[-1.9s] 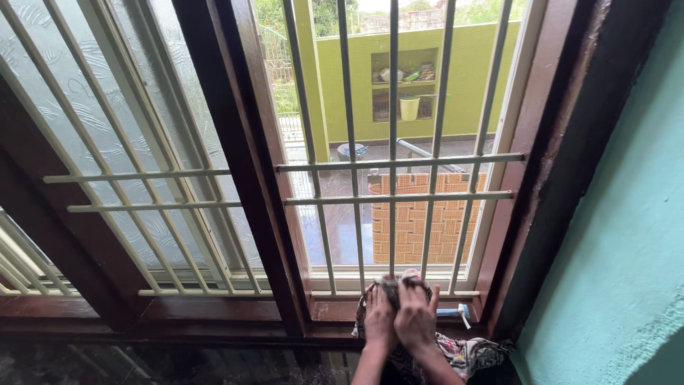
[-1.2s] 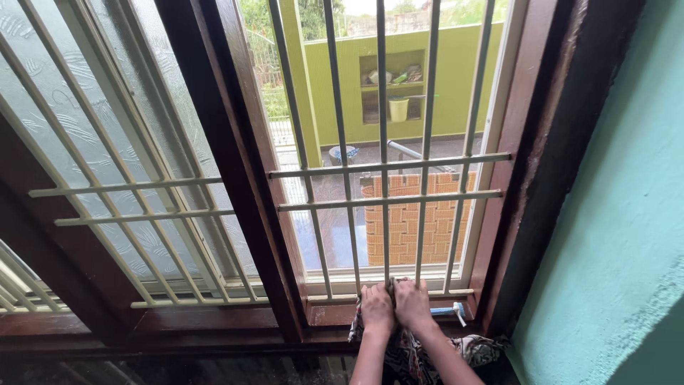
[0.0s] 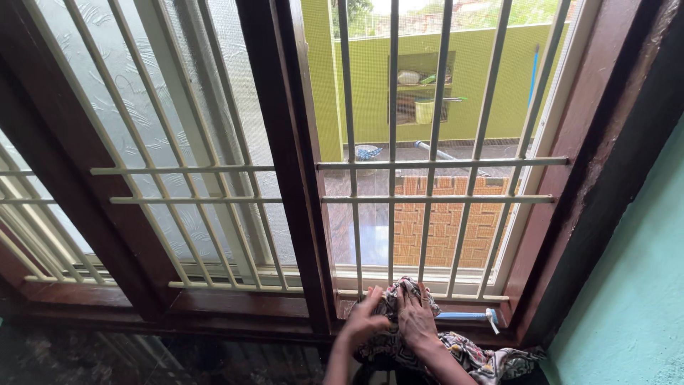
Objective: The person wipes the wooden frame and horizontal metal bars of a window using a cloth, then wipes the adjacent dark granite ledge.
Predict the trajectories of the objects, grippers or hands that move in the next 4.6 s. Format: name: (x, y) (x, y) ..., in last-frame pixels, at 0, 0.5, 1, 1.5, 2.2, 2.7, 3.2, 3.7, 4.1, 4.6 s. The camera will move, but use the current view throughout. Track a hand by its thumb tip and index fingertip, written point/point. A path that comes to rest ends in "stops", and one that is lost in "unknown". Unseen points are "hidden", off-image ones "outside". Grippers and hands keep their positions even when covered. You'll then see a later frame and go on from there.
patterned cleaning cloth: (398, 326) (395, 326) (400, 316) (412, 318) (412, 333) (390, 322) (369, 315) (373, 314) (377, 324) (369, 348)
left hand: (384, 327)/(377, 290) (361, 281)/(361, 281) (395, 324)/(383, 287) (387, 294)/(391, 287) (387, 324)/(380, 303) (351, 291)/(346, 286) (355, 289)/(350, 267) (362, 271)/(358, 263) (364, 317)/(359, 293) (330, 332)/(328, 312)
right hand: (406, 306)/(401, 282) (409, 307)/(404, 283) (408, 312)/(398, 286) (408, 297)/(406, 276) (408, 328)/(408, 301) (377, 312)/(376, 285) (371, 297)/(371, 272) (374, 282)/(368, 268) (377, 325)/(371, 301) (342, 333)/(351, 321)

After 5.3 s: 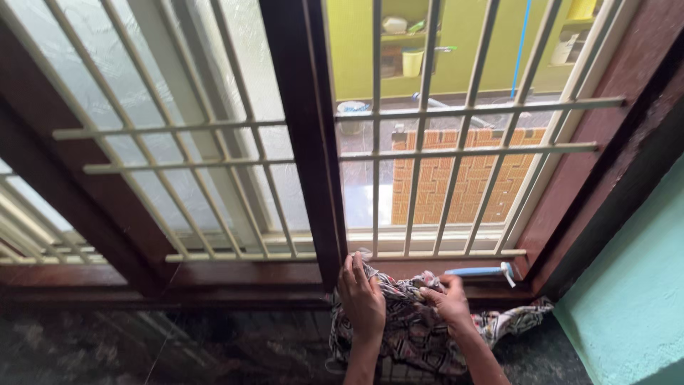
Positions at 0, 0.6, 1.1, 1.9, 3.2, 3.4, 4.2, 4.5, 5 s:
patterned cleaning cloth: (404, 315) (386, 294) (390, 280) (380, 321) (327, 287) (340, 310) (379, 323) (412, 326) (509, 328)
left hand: (374, 278)/(358, 259) (380, 270)/(377, 254) (385, 263)/(381, 269) (376, 315)/(372, 313) (326, 266)/(311, 249) (333, 290)/(319, 277) (371, 317)/(350, 310) (417, 319)/(396, 314) (538, 333)/(503, 314)
right hand: (420, 292)/(435, 283) (386, 277)/(398, 250) (390, 278)/(394, 253) (387, 315)/(380, 291) (326, 266)/(340, 239) (340, 300)/(349, 268) (384, 348)/(374, 312) (428, 344)/(421, 313) (527, 338)/(527, 308)

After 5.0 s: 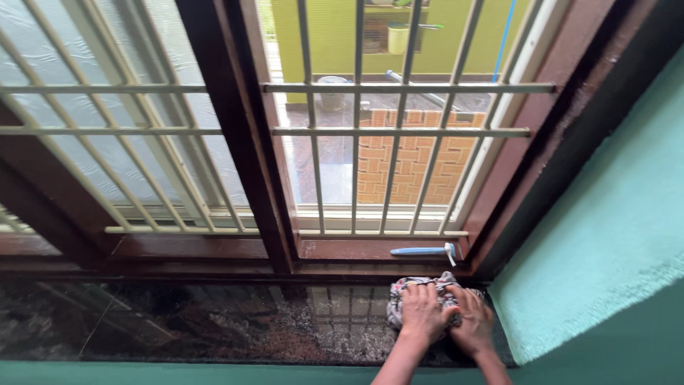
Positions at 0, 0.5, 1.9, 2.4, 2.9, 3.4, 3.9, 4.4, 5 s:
patterned cleaning cloth: (433, 304) (435, 340) (235, 326) (351, 311) (360, 301) (291, 300) (215, 300) (135, 304) (84, 265)
left hand: (457, 308)/(430, 292) (450, 355)/(432, 337) (244, 324)/(228, 324) (367, 319)/(357, 305) (365, 307)/(364, 296) (276, 295)/(277, 290) (195, 295)/(198, 289) (123, 297)/(126, 289) (98, 280)/(87, 262)
right hand: (448, 313)/(450, 286) (446, 351)/(454, 332) (242, 336)/(241, 316) (361, 325)/(369, 312) (363, 309)/(374, 288) (294, 311)/(302, 290) (221, 304)/(228, 293) (140, 308)/(147, 293) (95, 271)/(86, 252)

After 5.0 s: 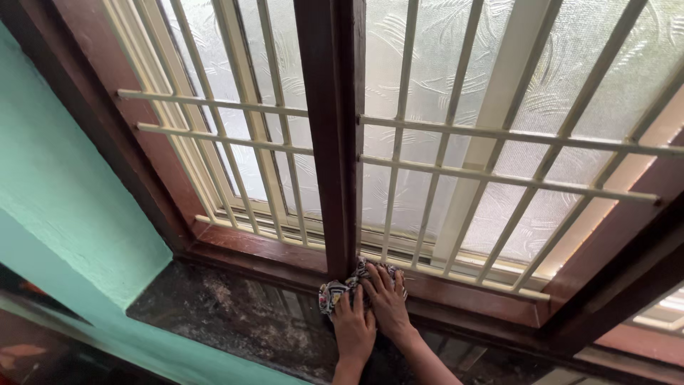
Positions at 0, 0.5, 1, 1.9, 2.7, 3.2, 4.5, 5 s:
patterned cleaning cloth: (358, 289) (378, 301) (467, 324) outside (395, 331) (281, 311) (184, 327) (290, 374)
left hand: (370, 307)/(358, 286) (384, 309)/(364, 279) (476, 336)/(456, 302) outside (390, 351)/(394, 335) (274, 328)/(276, 313) (220, 351)/(194, 337) outside/(300, 373)
right hand: (368, 298)/(364, 277) (382, 305)/(378, 270) (476, 330)/(468, 287) outside/(557, 369) (393, 328)/(413, 312) (279, 313)/(299, 292) (186, 333)/(166, 314) (300, 384)/(270, 384)

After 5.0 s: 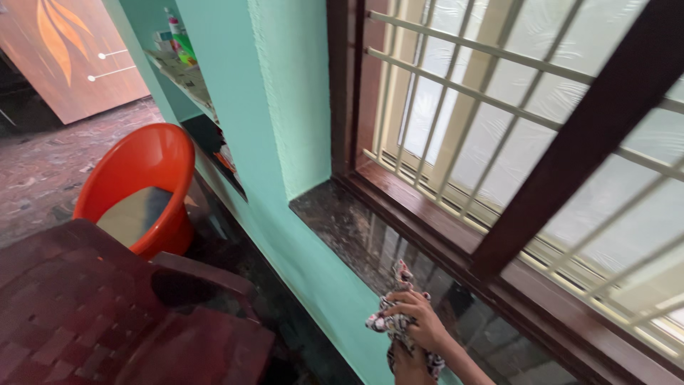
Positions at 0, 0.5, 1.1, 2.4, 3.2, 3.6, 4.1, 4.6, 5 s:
patterned cleaning cloth: (402, 318) outside outside outside outside (603, 126) (539, 196) (505, 260) (500, 275)
left hand: (431, 352)/(407, 321) outside outside outside (610, 49)/outside (570, 105)/(611, 40) (540, 200)/(542, 155) (488, 263)/(494, 226) (475, 246)/(482, 199)
right hand: (414, 331)/(389, 316) outside outside unknown

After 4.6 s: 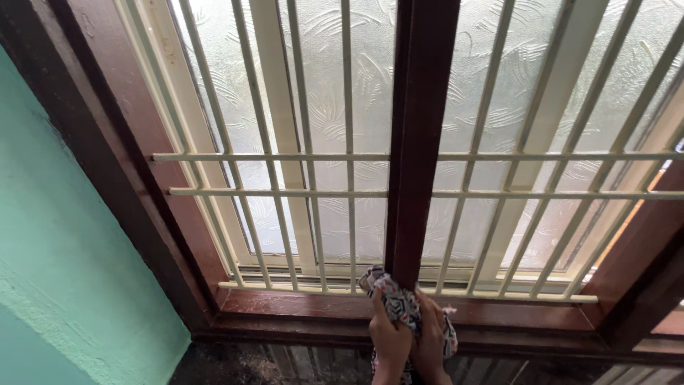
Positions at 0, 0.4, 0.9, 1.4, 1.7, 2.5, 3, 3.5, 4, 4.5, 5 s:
patterned cleaning cloth: (404, 310) (409, 327) (407, 283) (397, 302) (398, 326) (408, 292) (397, 323) (405, 343) (517, 110) (508, 153) (491, 193)
left hand: (394, 321)/(377, 285) (377, 317)/(356, 271) (385, 212)/(378, 212) (377, 250)/(371, 235) (375, 282)/(369, 268) (384, 247)/(372, 229) (397, 308)/(380, 291) (393, 333)/(379, 324) (504, 72)/(484, 49) (507, 51)/(480, 51) (480, 152)/(466, 126)
right hand: (406, 321)/(422, 294) (454, 314)/(455, 305) (440, 209)/(439, 202) (426, 258)/(415, 254) (422, 285)/(417, 283) (423, 252)/(450, 232) (412, 305)/(423, 285) (416, 339)/(422, 317) outside outside (488, 90)/(503, 93)

